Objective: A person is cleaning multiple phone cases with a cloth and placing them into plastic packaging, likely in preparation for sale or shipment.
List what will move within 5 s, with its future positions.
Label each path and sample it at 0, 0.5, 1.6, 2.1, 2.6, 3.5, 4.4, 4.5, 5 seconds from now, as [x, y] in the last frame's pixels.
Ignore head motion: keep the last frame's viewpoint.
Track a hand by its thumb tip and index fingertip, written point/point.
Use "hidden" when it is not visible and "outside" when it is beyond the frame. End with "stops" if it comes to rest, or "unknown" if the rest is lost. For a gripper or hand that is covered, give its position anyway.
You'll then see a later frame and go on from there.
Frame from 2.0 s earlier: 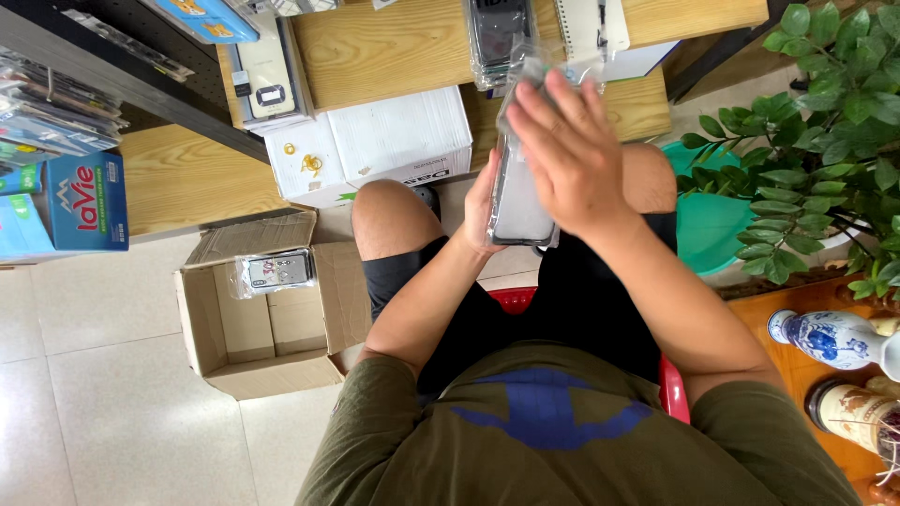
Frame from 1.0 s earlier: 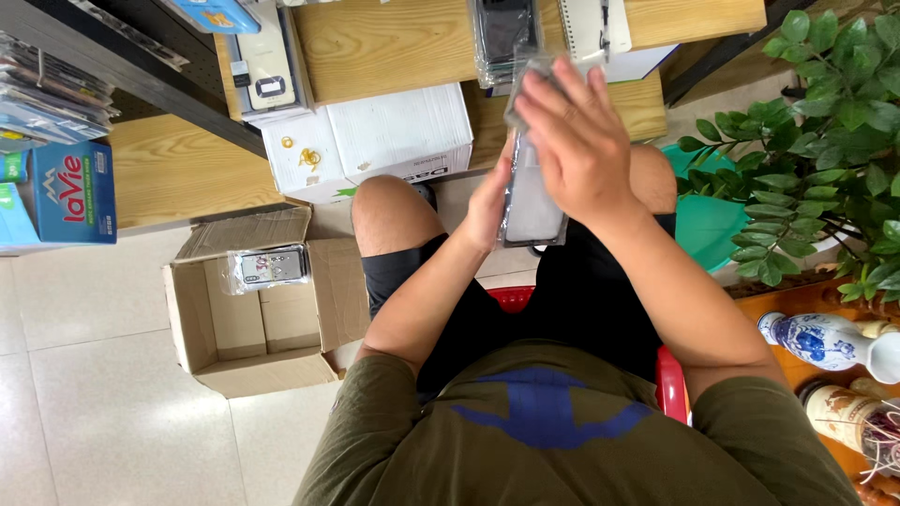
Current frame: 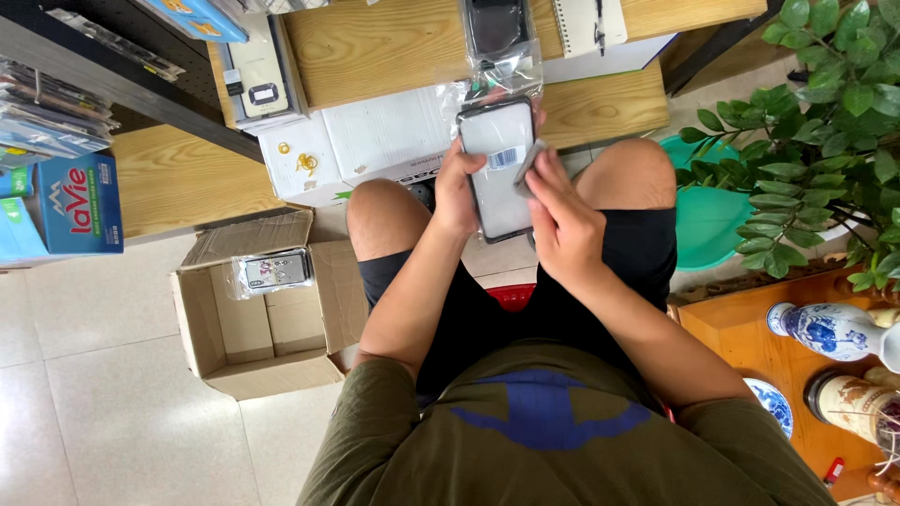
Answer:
black phone case in clear plastic sleeve: [503, 169] [507, 171] [521, 212] [521, 201] [519, 211] [518, 201] [522, 193] [509, 181] [478, 164]
grey cleaning cloth: [532, 169] [537, 147] [510, 131] [571, 128] [520, 124] [533, 119] [564, 112] [576, 127] [516, 172]
left hand: [493, 158]/[510, 110] [496, 135]/[495, 97] [531, 188]/[540, 156] [525, 178]/[533, 113] [523, 183]/[525, 136] [518, 180]/[519, 113] [519, 169]/[523, 112] [501, 152]/[502, 95] [456, 130]/[453, 102]
right hand: [535, 193]/[528, 171] [550, 166]/[544, 143] [520, 161]/[497, 146] [576, 134]/[570, 118] [527, 159]/[511, 134] [528, 156]/[518, 132] [576, 109]/[574, 77] [588, 123]/[590, 84] [520, 191]/[515, 161]

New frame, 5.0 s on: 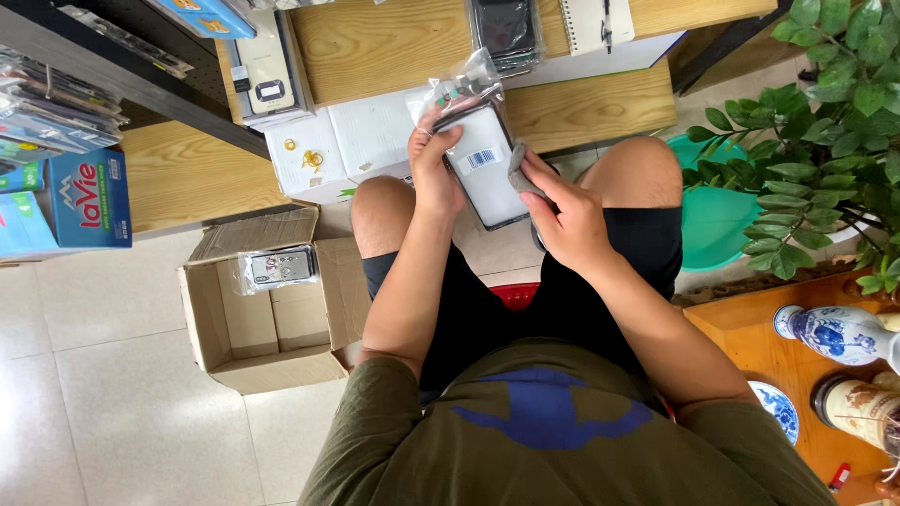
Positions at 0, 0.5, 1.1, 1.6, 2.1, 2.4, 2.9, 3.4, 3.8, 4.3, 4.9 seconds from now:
black phone case in clear plastic sleeve: [484, 163] [511, 189] [536, 100] [501, 88] [562, 134] [558, 147] [570, 131] [551, 115] [551, 102] [572, 113] [497, 72]
grey cleaning cloth: [522, 171] [549, 205] [574, 170] [561, 183] [548, 128] [528, 136] [533, 138] [635, 135] [585, 176] [614, 155] [588, 125]
left hand: [462, 128]/[460, 101] [511, 137]/[517, 110] [506, 134]/[500, 109] [475, 119]/[468, 99] [528, 156]/[535, 127] [530, 168]/[534, 160] [531, 154]/[529, 158] [527, 141]/[533, 112] [536, 157]/[552, 155] [552, 185]/[540, 137] [472, 91]/[461, 80]
right hand: [526, 190]/[521, 160] [540, 171]/[553, 139] [599, 137]/[604, 135] [571, 162]/[565, 157] [572, 144]/[562, 123] [554, 142]/[534, 131] [564, 145]/[542, 123] [651, 120]/[662, 90] [601, 152]/[590, 126] [627, 126]/[620, 111] [604, 93]/[600, 85]

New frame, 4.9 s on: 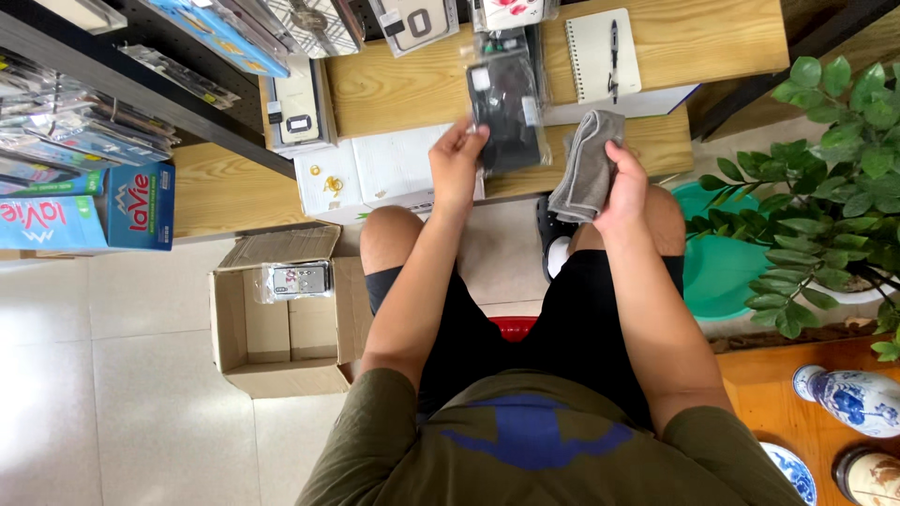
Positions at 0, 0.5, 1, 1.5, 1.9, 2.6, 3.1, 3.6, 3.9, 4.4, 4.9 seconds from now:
black phone case in clear plastic sleeve: [505, 112] [509, 66] [513, 62] [511, 62] [511, 62] [511, 62] [511, 62] [514, 65] [497, 87] [481, 269] [471, 396]
grey cleaning cloth: [586, 167] [587, 152] [578, 150] [513, 159] [494, 134] [426, 144] [406, 94] [407, 94] [407, 94] [407, 94] hidden
stack of plastic-wrapped phone cases: [506, 67] [506, 67] [506, 67] [506, 67] [506, 67] [506, 67] [506, 67] [512, 74] [495, 95] [469, 227] [460, 341]
left hand: [481, 128]/[473, 116] [492, 62]/[478, 56] [492, 69]/[461, 58] [515, 136]/[504, 140] [464, 110]/[460, 107] [414, 123]/[412, 114] [378, 96]/[365, 75] [485, 34]/[495, 35] [483, 84]/[480, 82] [479, 278]/[419, 213] [477, 416]/[403, 317]
right hand: [606, 137]/[604, 129] [612, 128]/[606, 121] [598, 124]/[589, 119] [519, 161]/[536, 122] [498, 108]/[492, 106] [483, 146]/[476, 133] [569, 77]/[562, 75] [547, 38]/[532, 39] [506, 82]/[524, 71] [486, 292]/[506, 192] [473, 371]/[486, 286]

